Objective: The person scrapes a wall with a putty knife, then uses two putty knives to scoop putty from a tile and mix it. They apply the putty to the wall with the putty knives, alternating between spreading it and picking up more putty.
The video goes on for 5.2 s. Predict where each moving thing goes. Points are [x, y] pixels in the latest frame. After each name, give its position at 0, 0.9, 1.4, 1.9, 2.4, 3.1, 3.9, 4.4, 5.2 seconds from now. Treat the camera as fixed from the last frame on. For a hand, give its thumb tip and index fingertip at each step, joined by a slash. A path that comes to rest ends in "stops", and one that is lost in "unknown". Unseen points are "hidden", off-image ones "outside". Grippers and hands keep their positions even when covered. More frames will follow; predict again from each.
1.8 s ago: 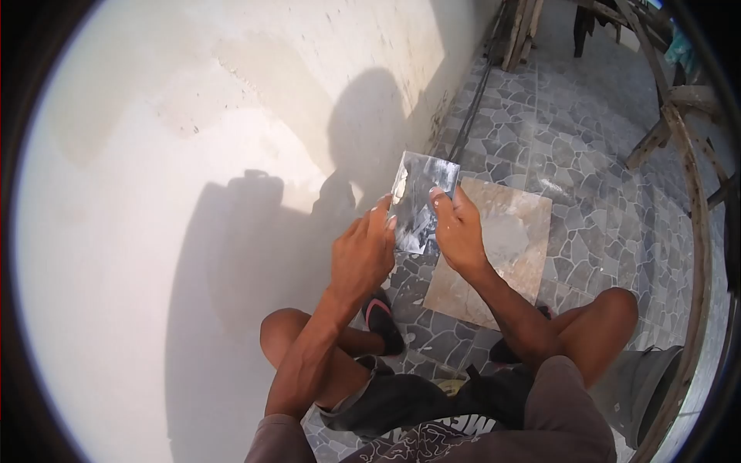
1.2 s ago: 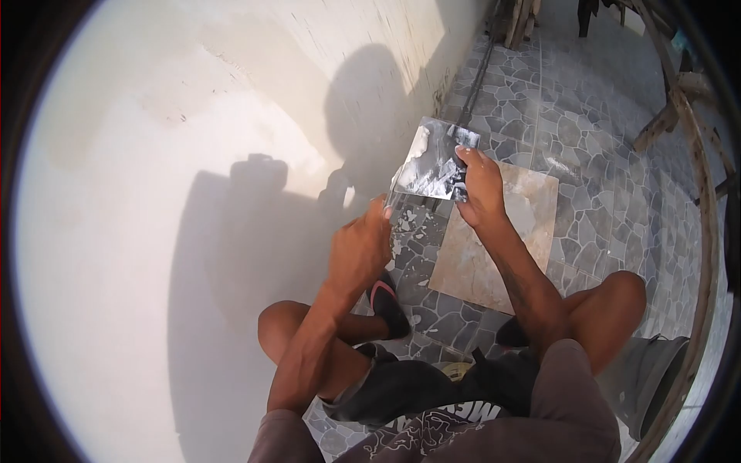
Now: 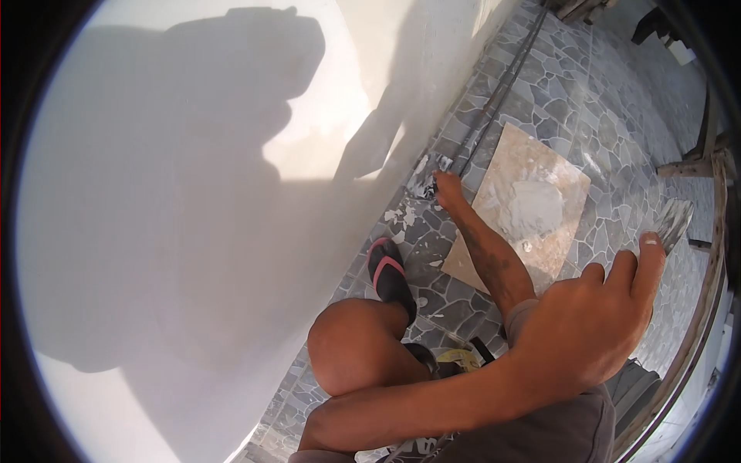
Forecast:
black-handled putty knife: [430, 177] [419, 168] [412, 162] [398, 140] [435, 167] [415, 166] [415, 106] [431, 162] [420, 153]
wide rectangular steel scraper: [671, 227] [667, 221] [682, 228] [700, 227] [685, 233] [664, 212] [697, 222] [677, 217] [655, 185]
left hand: [625, 300]/[635, 232] [618, 305]/[627, 229] [636, 302]/[645, 239] [651, 301]/[662, 245] [634, 310]/[646, 245] [614, 307]/[621, 218] [638, 319]/[653, 233] [619, 311]/[633, 222] [606, 291]/[608, 196]
right hand: [432, 166]/[430, 170] [416, 160]/[415, 161] [414, 145]/[412, 150] [404, 116]/[397, 122] [439, 160]/[439, 161] [415, 153]/[414, 156] [430, 88]/[421, 90] [433, 156]/[432, 161] [422, 139]/[420, 145]

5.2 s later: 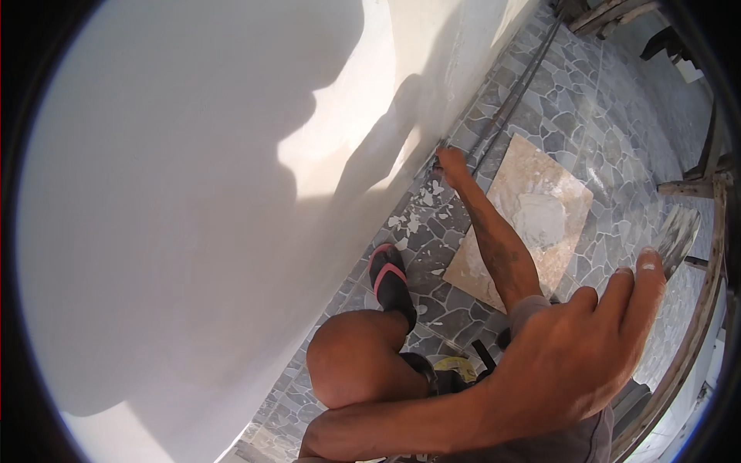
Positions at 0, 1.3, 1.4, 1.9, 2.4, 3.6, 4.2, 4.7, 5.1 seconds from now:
black-handled putty knife: [432, 161] [464, 139] [457, 149] [444, 117] [459, 13] [448, 171] [431, 149] [462, 76] [457, 170]
wide rectangular steel scraper: [675, 238] [688, 272] [689, 267] [694, 280] [708, 311] [683, 303] [691, 308] [705, 330] [688, 339]
left hand: [620, 326]/[636, 245] [644, 334]/[656, 284] [647, 330]/[657, 280] [650, 340]/[658, 295] [654, 371]/[669, 316] [618, 362]/[644, 309] [623, 363]/[653, 309] [636, 380]/[665, 334] [630, 385]/[651, 339]
right hand: [435, 146]/[432, 152] [481, 128]/[479, 126] [467, 135]/[464, 133] [464, 90]/[450, 93] outside [449, 169]/[449, 175] [439, 125]/[432, 131] [493, 47]/[477, 50] [466, 158]/[465, 158]

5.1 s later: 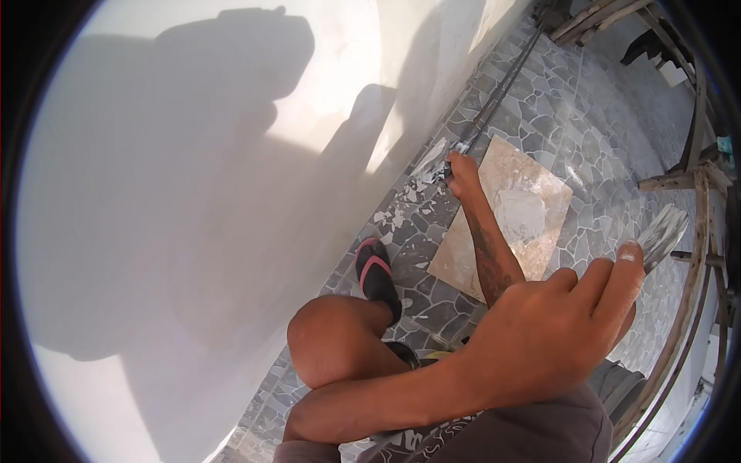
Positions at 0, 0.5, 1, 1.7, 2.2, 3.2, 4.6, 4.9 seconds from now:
black-handled putty knife: [438, 163] [417, 170] [413, 168] [420, 140] [422, 92] [420, 181] [535, 208] [558, 182]
wide rectangular steel scraper: [660, 237] [635, 205] [628, 200] [644, 195] [640, 191] [623, 216] [479, 193] [501, 171]
left hand: [615, 299]/[620, 242] [591, 279]/[596, 208] [585, 275]/[586, 205] [595, 258]/[605, 207] [603, 256]/[602, 207] [587, 274]/[587, 232] [464, 173]/[462, 151] [478, 152]/[465, 128]
right hand: [446, 152]/[444, 153] [415, 165]/[421, 166] [408, 173]/[416, 163] [427, 120]/[420, 125] [443, 63]/[431, 71] [430, 178]/[427, 174] [529, 238]/[542, 216] [555, 217]/[558, 185]

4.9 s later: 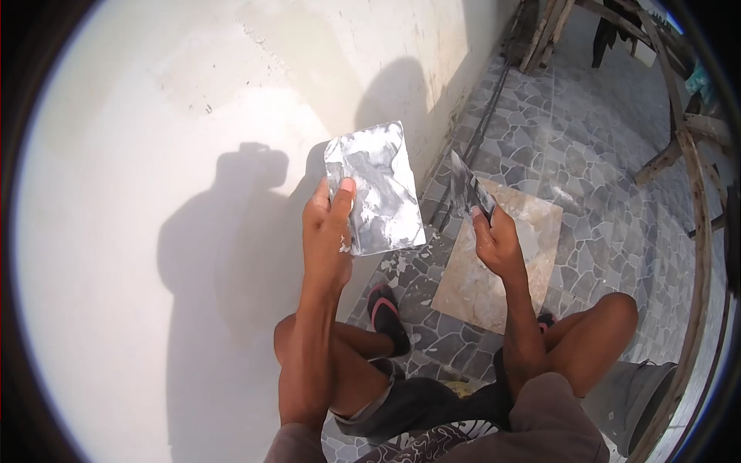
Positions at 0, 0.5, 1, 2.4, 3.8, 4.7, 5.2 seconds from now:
black-handled putty knife: [468, 190] [448, 227] [446, 212] [480, 222] [489, 205] [394, 236] [373, 224]
wide rectangular steel scraper: [376, 189] [385, 173] [393, 198] [369, 162] [432, 208] [494, 206] [487, 206]
left hand: [347, 181]/[356, 173] [371, 196]/[371, 194] [362, 185]/[372, 182] [348, 183]/[352, 178] [425, 238]/[419, 217] [483, 264]/[470, 221] [483, 277]/[463, 222]
right hand: [475, 217]/[468, 193] [458, 240]/[454, 221] [461, 243]/[454, 200] [490, 236]/[483, 220] [508, 207]/[502, 191] [394, 233]/[396, 238] [374, 220]/[376, 226]

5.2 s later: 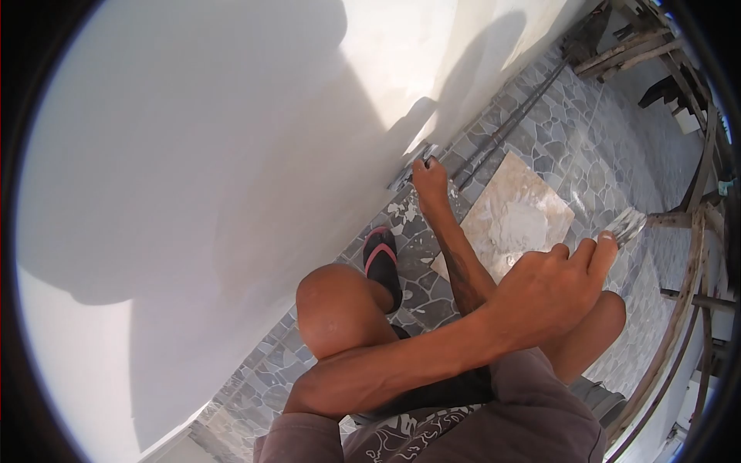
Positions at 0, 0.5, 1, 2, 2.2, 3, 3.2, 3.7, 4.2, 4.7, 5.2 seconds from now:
black-handled putty knife: [412, 166] [411, 143] [415, 188] [432, 154] [425, 180] [419, 161] [417, 187] [414, 158] [423, 191] [431, 179] [429, 174]
wide rectangular steel scraper: [622, 229] [624, 233] [617, 237] [621, 238] [620, 236] [624, 237] [619, 235] [623, 233] [616, 249] [600, 231] [595, 218]
left hand: [585, 292]/[594, 232] [588, 292]/[597, 236] [581, 278]/[596, 238] [592, 268]/[603, 239] [590, 265]/[602, 238] [590, 276]/[605, 238] [587, 268]/[600, 236] [592, 268]/[606, 232] [583, 274]/[599, 247] [576, 256]/[587, 223] [571, 246]/[583, 216]
right hand: [416, 161]/[414, 168] [408, 166]/[414, 146] [418, 179]/[420, 184] [424, 170]/[437, 147] [429, 176]/[427, 180] [416, 179]/[429, 150] [418, 190]/[418, 187] [403, 176]/[411, 157] [429, 192]/[426, 194] [438, 174]/[435, 179] [434, 166]/[431, 173]

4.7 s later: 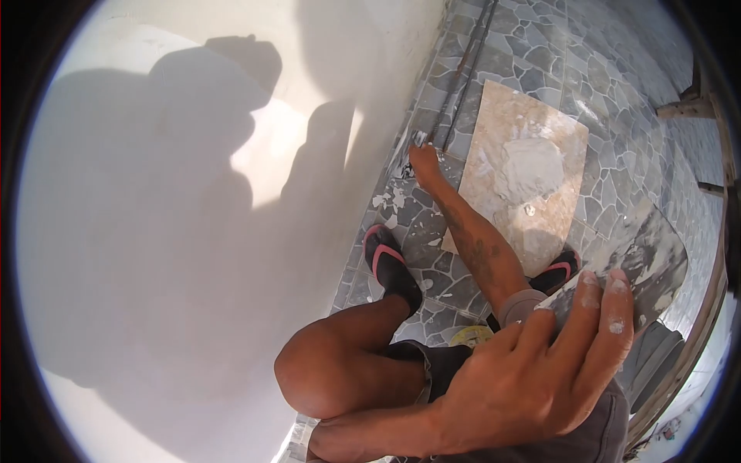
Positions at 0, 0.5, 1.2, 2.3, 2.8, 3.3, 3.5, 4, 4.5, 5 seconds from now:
black-handled putty knife: [405, 154] [402, 149] [384, 124] [394, 164] [381, 164] [393, 150] [398, 150] [383, 122] [288, 181] [504, 120]
wide rectangular steel scraper: [631, 275] [624, 252] [624, 258] [629, 256] [629, 264] [630, 273] [633, 275] [638, 284] [630, 259] [432, 222]
left hand: [586, 320]/[608, 269] [578, 306]/[599, 260] [575, 310]/[595, 268] [582, 306]/[603, 262] [579, 316]/[603, 269] [586, 342]/[599, 285] [585, 347]/[602, 286] [574, 353]/[603, 301] [578, 323]/[594, 274] [360, 239]/[377, 177]
right hand: [411, 146]/[410, 151] [403, 138]/[403, 145] [383, 114]/[385, 122] [393, 160]/[398, 166] [378, 163]/[383, 165] [399, 154]/[399, 153] [400, 141]/[401, 148] [381, 119]/[383, 115] [295, 222]/[291, 163] [505, 151]/[493, 116]

